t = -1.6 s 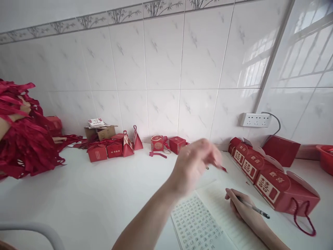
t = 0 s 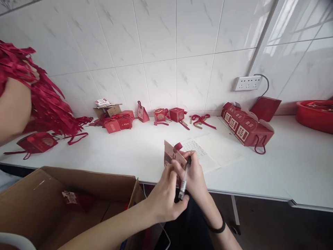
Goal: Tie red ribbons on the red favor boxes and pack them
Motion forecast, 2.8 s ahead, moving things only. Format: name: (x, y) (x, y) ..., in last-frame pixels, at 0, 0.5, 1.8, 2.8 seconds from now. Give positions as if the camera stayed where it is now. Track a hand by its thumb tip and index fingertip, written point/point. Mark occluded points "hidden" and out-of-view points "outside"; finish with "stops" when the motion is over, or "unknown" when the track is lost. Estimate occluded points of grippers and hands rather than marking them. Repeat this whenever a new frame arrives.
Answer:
clear pen with black grip: (185, 178) (204, 176) (193, 174) (196, 174)
red favor box with cartoon couple: (174, 158) (175, 169) (177, 173) (176, 173)
left hand: (183, 187)/(184, 171) (179, 149)/(171, 142) (173, 158)/(184, 146) (174, 156)/(184, 146)
right hand: (176, 160)/(184, 159) (182, 158)/(188, 160) (182, 155)/(187, 156) (183, 155)/(190, 159)

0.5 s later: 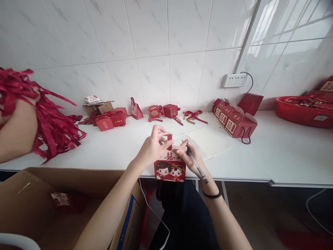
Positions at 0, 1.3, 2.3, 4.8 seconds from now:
clear pen with black grip: (197, 164) (187, 163) (190, 162) hidden
left hand: (173, 141)/(166, 134) (168, 149)/(178, 138) (169, 147)/(178, 138) unknown

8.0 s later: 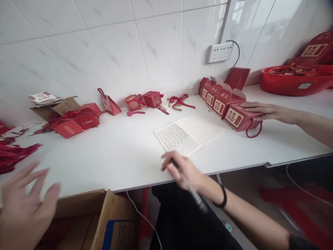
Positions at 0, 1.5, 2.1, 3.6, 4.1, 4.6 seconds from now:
clear pen with black grip: (188, 185) (200, 127) (201, 126) (200, 130) (196, 130) (194, 131)
left hand: (77, 156)/(80, 152) (185, 137)/(181, 132) (187, 136)/(181, 132) (110, 123)/(102, 117) (118, 113)/(111, 106) (115, 113)/(112, 111)
right hand: (167, 164)/(163, 159) (186, 134)/(193, 136) (187, 134)/(194, 136) (187, 121)/(191, 131) unknown

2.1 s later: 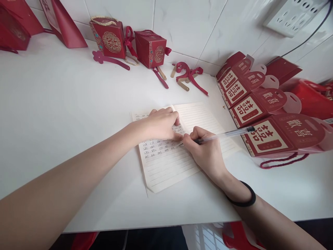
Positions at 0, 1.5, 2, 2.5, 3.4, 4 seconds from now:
clear pen with black grip: (219, 136) (209, 139) (203, 137) (198, 135) hidden (87, 186)
red favor box with pink bride picture: (64, 25) (64, 25) (54, 23) (61, 33) (82, 161) (85, 167)
left hand: (183, 138)/(175, 127) (40, 58)/(16, 33) (70, 45)/(54, 21) (57, 39)/(51, 30) unknown
right hand: (187, 137)/(198, 146) (196, 117)/(192, 134) unknown

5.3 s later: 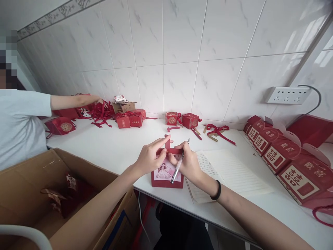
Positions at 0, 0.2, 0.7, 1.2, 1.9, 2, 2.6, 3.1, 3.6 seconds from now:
clear pen with black grip: (179, 163) (179, 163) (180, 164) (186, 165) (187, 164) (187, 164) (188, 164) (196, 163) (201, 155)
red favor box with pink bride picture: (168, 169) (168, 169) (168, 169) (167, 169) (167, 169) (167, 169) (167, 169) (157, 161) (111, 161)
left hand: (164, 149)/(173, 136) (164, 150)/(173, 136) (163, 150)/(172, 136) (163, 151)/(172, 137) (162, 153)/(172, 139) (162, 152)/(172, 139) (162, 153)/(172, 139) (147, 157)/(149, 156) (98, 161)/(104, 161)
right hand: (170, 154)/(178, 151) (170, 154)/(178, 151) (171, 151)/(178, 151) (171, 151)/(178, 153) (171, 150)/(178, 153) (171, 150)/(178, 152) (173, 151)/(178, 152) (185, 146)/(182, 145) (198, 150)/(199, 151)

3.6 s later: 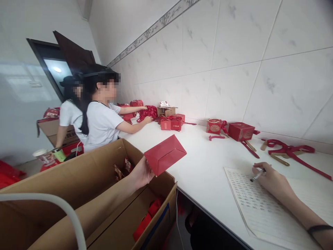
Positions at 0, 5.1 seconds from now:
red favor box with pink bride picture: (165, 155) (114, 176)
left hand: (153, 152)/(158, 154) (116, 186)/(110, 187)

